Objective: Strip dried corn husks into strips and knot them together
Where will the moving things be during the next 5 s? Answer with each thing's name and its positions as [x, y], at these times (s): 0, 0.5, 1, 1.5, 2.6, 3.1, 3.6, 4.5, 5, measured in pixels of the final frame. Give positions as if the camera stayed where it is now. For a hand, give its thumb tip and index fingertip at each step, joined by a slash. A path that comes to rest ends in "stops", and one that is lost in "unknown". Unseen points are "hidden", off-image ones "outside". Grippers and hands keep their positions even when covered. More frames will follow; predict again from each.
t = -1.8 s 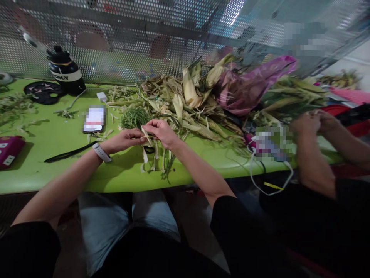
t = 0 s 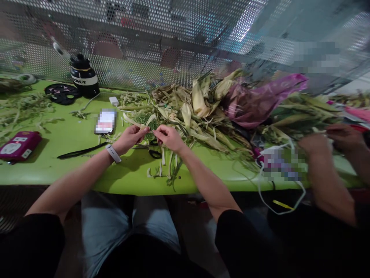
knotted corn husk strips: [147, 127] [143, 125] [142, 128] [150, 135] [152, 137] [149, 128] [149, 129] [149, 128] [144, 124]
left hand: [151, 128]/[142, 138] [149, 127]/[152, 126] [148, 125]/[149, 128] [157, 142]/[153, 149] [156, 135]/[155, 144] [150, 127]/[149, 134] [151, 129]/[150, 135] [150, 130]/[151, 126] [148, 128]/[148, 125]
right hand: [150, 132]/[156, 137] [142, 141]/[144, 142] [141, 149]/[144, 152] [151, 130]/[151, 133] [155, 129]/[160, 136] [172, 114]/[166, 129] [152, 135]/[158, 141] [143, 141]/[145, 145] [148, 137]/[152, 144]

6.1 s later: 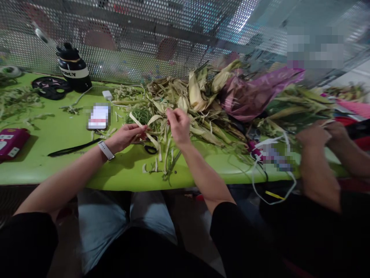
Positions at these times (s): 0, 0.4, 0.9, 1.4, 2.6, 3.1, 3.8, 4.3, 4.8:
knotted corn husk strips: [146, 130] [144, 124] [143, 126] [141, 129] [145, 137] [149, 141] [148, 137] [149, 131] [146, 129]
left hand: [147, 129]/[147, 131] [144, 125]/[146, 124] [147, 132]/[145, 134] [147, 133]/[139, 137] [151, 139]/[149, 146] [157, 151]/[153, 155] [155, 137]/[155, 148] [151, 135]/[152, 136] [144, 130]/[144, 128]
right hand: [168, 110]/[167, 121] [148, 128]/[154, 133] [149, 135]/[151, 139] [149, 136]/[151, 140] [151, 122]/[146, 125] [140, 131]/[144, 133] [146, 123]/[144, 129] [154, 115]/[148, 121] [158, 112]/[151, 121]

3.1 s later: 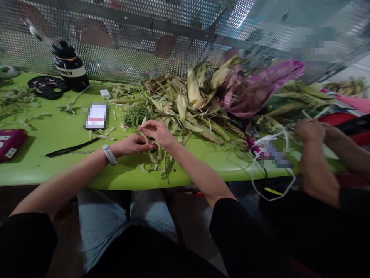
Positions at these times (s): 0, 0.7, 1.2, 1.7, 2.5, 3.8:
knotted corn husk strips: [147, 140] [147, 136] [148, 130] [144, 127] [144, 125] [140, 122]
left hand: [156, 150]/[152, 154] [153, 136]/[154, 147] [149, 133]/[150, 135] [142, 128]/[142, 126] [143, 126]/[146, 124] [139, 127]/[142, 121]
right hand: [138, 130]/[142, 131] [144, 122]/[142, 127] [152, 113]/[146, 119] [156, 110]/[149, 120] [151, 115]/[150, 121] [142, 124]/[145, 128]

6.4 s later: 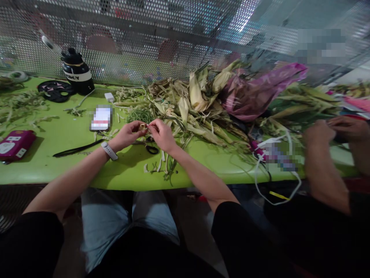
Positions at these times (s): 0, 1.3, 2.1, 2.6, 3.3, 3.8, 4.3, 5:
knotted corn husk strips: [145, 126] [145, 127] [146, 128] [148, 130] [154, 140] [147, 134] [146, 129] [142, 123]
left hand: [148, 133]/[146, 129] [149, 133]/[146, 128] [149, 134]/[146, 134] [150, 137]/[145, 139] [154, 143]/[153, 147] [152, 133]/[146, 139] [150, 131]/[148, 134] [144, 124]/[142, 126]
right hand: [148, 125]/[150, 128] [145, 130]/[151, 125] [146, 129]/[152, 122] [147, 127]/[150, 128] [149, 121]/[153, 125] [151, 122]/[156, 133] [152, 121]/[156, 134] [144, 131]/[147, 134]

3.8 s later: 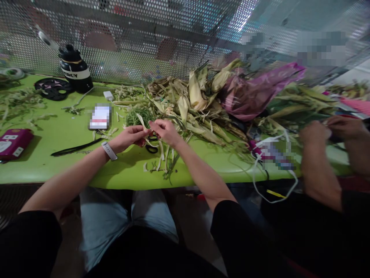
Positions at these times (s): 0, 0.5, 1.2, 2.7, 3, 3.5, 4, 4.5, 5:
knotted corn husk strips: [147, 133] [146, 127] [141, 121] [145, 139] [147, 140] [149, 142] [147, 134] [149, 135] [140, 123]
left hand: [151, 132]/[145, 138] [149, 130]/[147, 133] [143, 123]/[141, 125] unknown
right hand: [150, 121]/[155, 132] [152, 120]/[155, 133] [143, 130]/[146, 133] [143, 132]/[142, 132] [143, 130]/[145, 130] [145, 125]/[148, 127] [148, 124]/[157, 134] [149, 120]/[157, 131] [149, 124]/[151, 132]

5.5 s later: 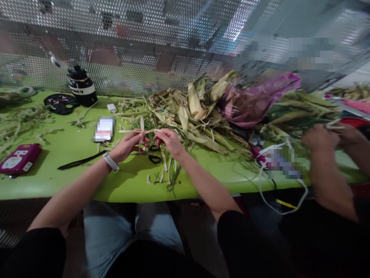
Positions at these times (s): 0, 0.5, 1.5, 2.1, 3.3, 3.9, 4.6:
knotted corn husk strips: [144, 132] [143, 133] [147, 134] [145, 134] [143, 130] [145, 134] [150, 143]
left hand: [147, 136]/[146, 135] [145, 133]/[147, 132] [147, 134]/[148, 131] [147, 135]/[147, 131] [145, 134]/[145, 134] [147, 135]/[147, 137] [154, 148]/[152, 148]
right hand: [155, 132]/[155, 138] [142, 143]/[145, 145] [147, 140]/[148, 142] [146, 140]/[147, 143] [149, 136]/[153, 138] [150, 135]/[154, 146] [155, 132]/[158, 144]

